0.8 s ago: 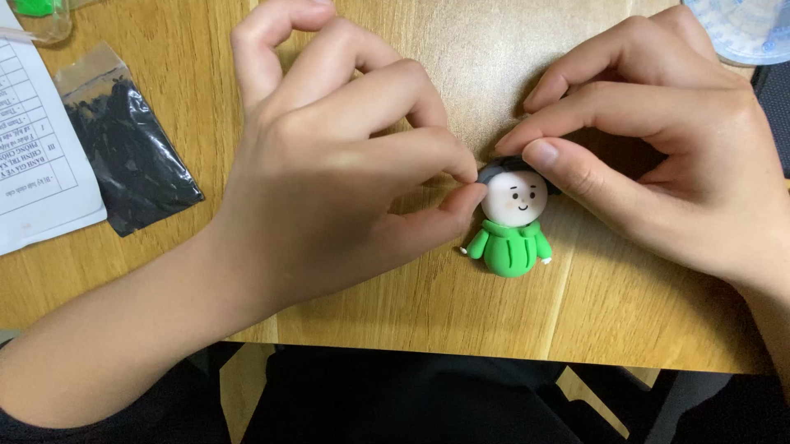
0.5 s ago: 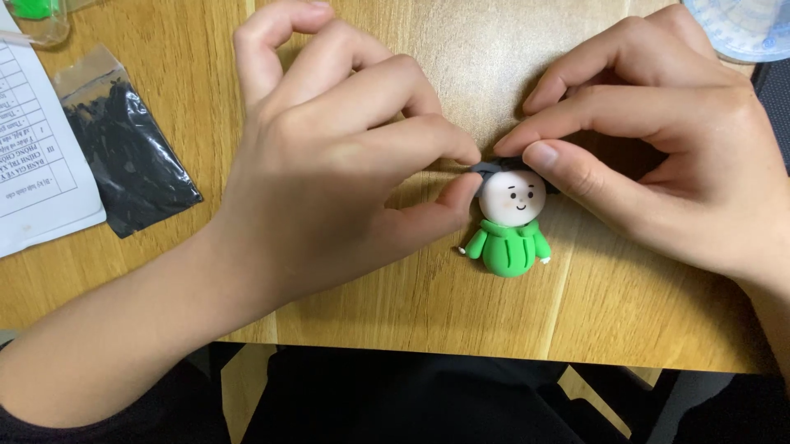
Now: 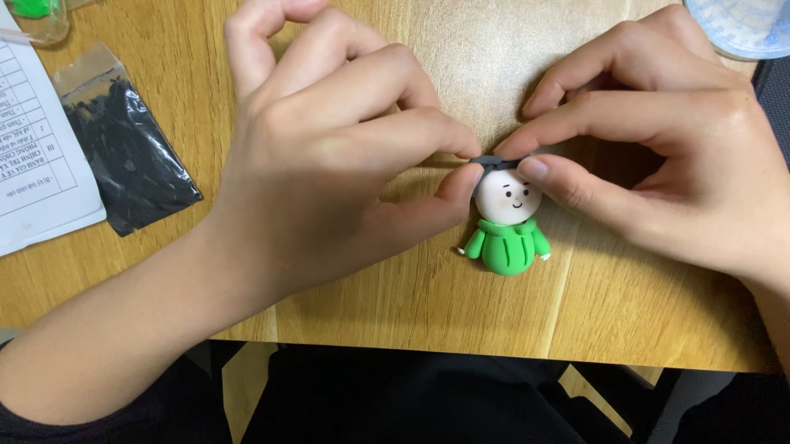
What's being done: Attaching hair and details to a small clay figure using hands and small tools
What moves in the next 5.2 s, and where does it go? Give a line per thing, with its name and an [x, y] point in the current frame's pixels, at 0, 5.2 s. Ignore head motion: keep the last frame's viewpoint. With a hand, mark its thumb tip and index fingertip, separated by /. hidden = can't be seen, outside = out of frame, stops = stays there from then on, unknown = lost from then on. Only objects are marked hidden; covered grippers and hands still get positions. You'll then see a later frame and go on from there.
left hand: [478, 147]/[453, 162] [467, 155]/[463, 178]

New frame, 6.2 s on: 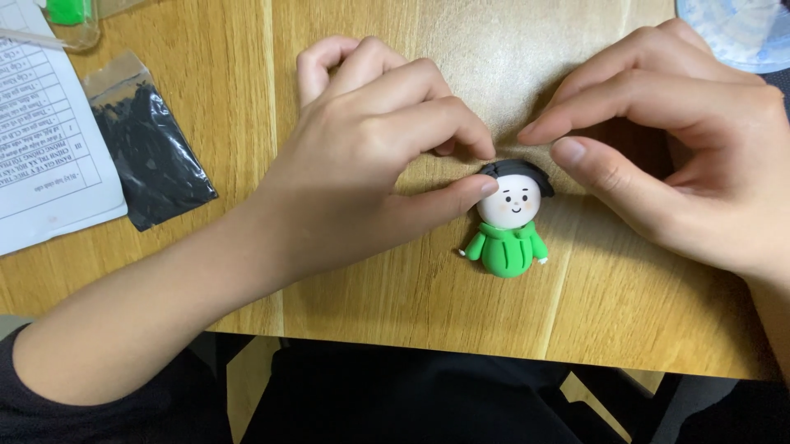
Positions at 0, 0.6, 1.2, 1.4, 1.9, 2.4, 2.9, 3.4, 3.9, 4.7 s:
clay figure with green hoodie: [509, 221] [509, 221] [516, 241] [517, 244] [517, 240] [522, 239] [518, 229] stops
left hand: [494, 180]/[476, 168] [462, 214]/[485, 162] [474, 227]/[515, 198] [483, 227]/[519, 198] [504, 227]/[531, 192] [517, 213]/[523, 182] [473, 163]/[493, 132] [494, 203]/[510, 163] [485, 208]/[520, 177] [483, 206]/[510, 175]
right hand: [553, 138]/[530, 134] [537, 263]/[526, 150] [555, 238]/[542, 180] [558, 231]/[540, 177] [539, 201]/[526, 180] [568, 176]/[524, 185] [633, 145]/[558, 131] [607, 184]/[545, 169] [621, 170]/[564, 153] [620, 171]/[565, 151]

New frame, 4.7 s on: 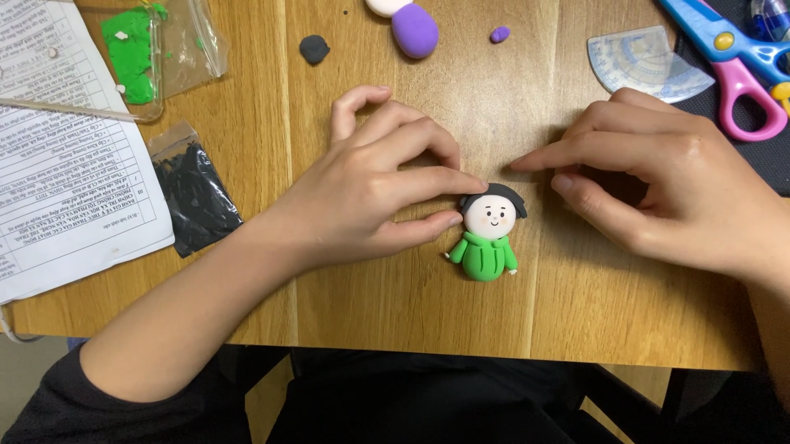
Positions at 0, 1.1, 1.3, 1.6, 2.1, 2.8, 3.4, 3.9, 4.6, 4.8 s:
lump of black clay: [314, 49] [314, 49] [314, 49] [397, 78] hidden hidden hidden hidden [419, 126] [419, 126]
left hand: [459, 215]/[476, 188] [347, 104]/outside [328, 80]/[306, 14] [406, 103]/[398, 63] [509, 157]/[511, 142] [440, 110]/[444, 100] [421, 122]/[439, 101] [415, 129]/[445, 92] [419, 143]/[446, 97] [417, 139]/[444, 98]
right hand: [563, 179]/[519, 167] [735, 29]/[713, 2] [733, 26]/[715, 2] [607, 114]/[590, 86] [513, 159]/[509, 141] [733, 28]/[716, 70] [695, 45]/[677, 107] [587, 91]/[601, 104] [583, 95]/[577, 95] [566, 103]/[562, 100]

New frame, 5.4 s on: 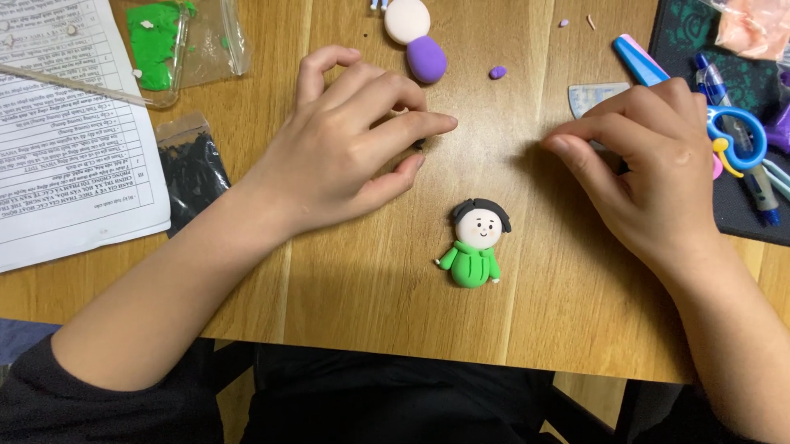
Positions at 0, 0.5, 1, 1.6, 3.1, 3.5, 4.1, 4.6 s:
clear plastic protractor piece: [599, 105] [599, 105] [599, 105] [599, 105] [609, 113] [549, 160] [553, 170] [526, 142]
small black clay hair piece: hidden hidden [556, 158] [537, 158] [545, 169] stops
left hand: [421, 152]/[444, 122] [442, 216]/[468, 196] [463, 192]/[473, 188] [423, 154]/[443, 139] [425, 147]/[443, 135] [428, 149]/[444, 134] [425, 147]/[443, 129] [428, 156]/[447, 136]
right hand: [552, 138]/[558, 136] [547, 147]/[548, 139] [547, 165]/[549, 150] [525, 183]/[538, 146] [608, 146]/[627, 80] [542, 188]/[539, 132] [541, 197]/[538, 135] [523, 177]/[520, 112]

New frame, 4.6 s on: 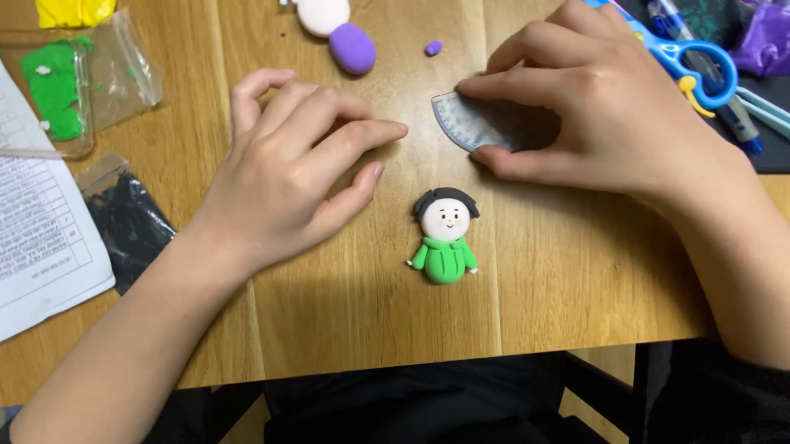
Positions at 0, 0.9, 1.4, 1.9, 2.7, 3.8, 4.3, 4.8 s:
clear plastic protractor piece: [481, 122] [521, 156] [567, 113] [568, 74] stops
small black clay hair piece: [505, 149] [505, 149] [505, 149] [505, 149] [434, 197] [424, 196] [429, 201] [431, 201]
left hand: [377, 159]/[391, 135] [373, 157]/[387, 134] [372, 155]/[386, 134] [378, 165]/[388, 147] [400, 207]/[406, 190] [409, 191]/[391, 204] [413, 193]/[387, 212] [419, 200]/[394, 211]
right hand: [486, 160]/[469, 92] [519, 187]/[495, 118] [570, 158]/[563, 69] [545, 136]/[544, 100] [452, 190]/[445, 174] [472, 170]/[443, 168] [467, 192]/[444, 186] [467, 193]/[444, 187]

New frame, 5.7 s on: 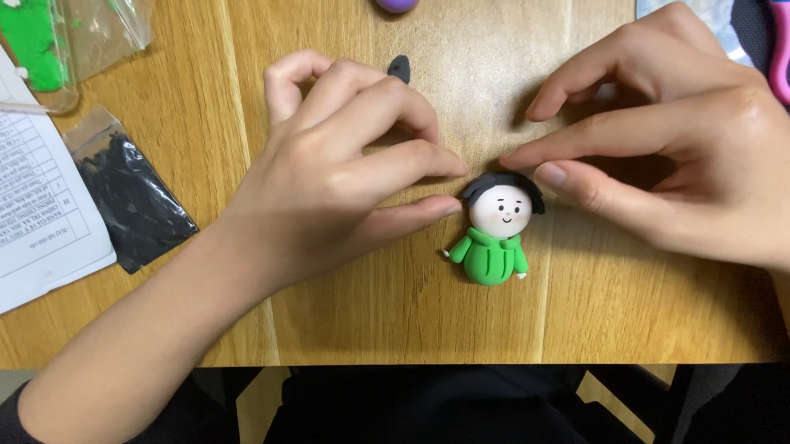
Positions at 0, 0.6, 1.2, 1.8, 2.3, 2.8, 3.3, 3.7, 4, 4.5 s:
lump of black clay: [399, 69] hidden hidden hidden hidden [438, 125] [400, 108] [400, 108] [400, 108] hidden
left hand: [470, 188]/[449, 170] [393, 145]/[428, 90] [428, 106]/[447, 78] [513, 193]/[530, 169] [506, 194]/[512, 190] [445, 131]/[435, 109] [400, 112]/[423, 80] [411, 118]/[422, 98] stops
right hand: [537, 166]/[508, 149] [536, 185]/[493, 167] [567, 128]/[540, 64] [508, 169]/[510, 147] [513, 189]/[508, 160] outside [687, 9]/[676, 91] [574, 73]/[601, 75] [593, 58]/[597, 89] [554, 100]/[573, 78]

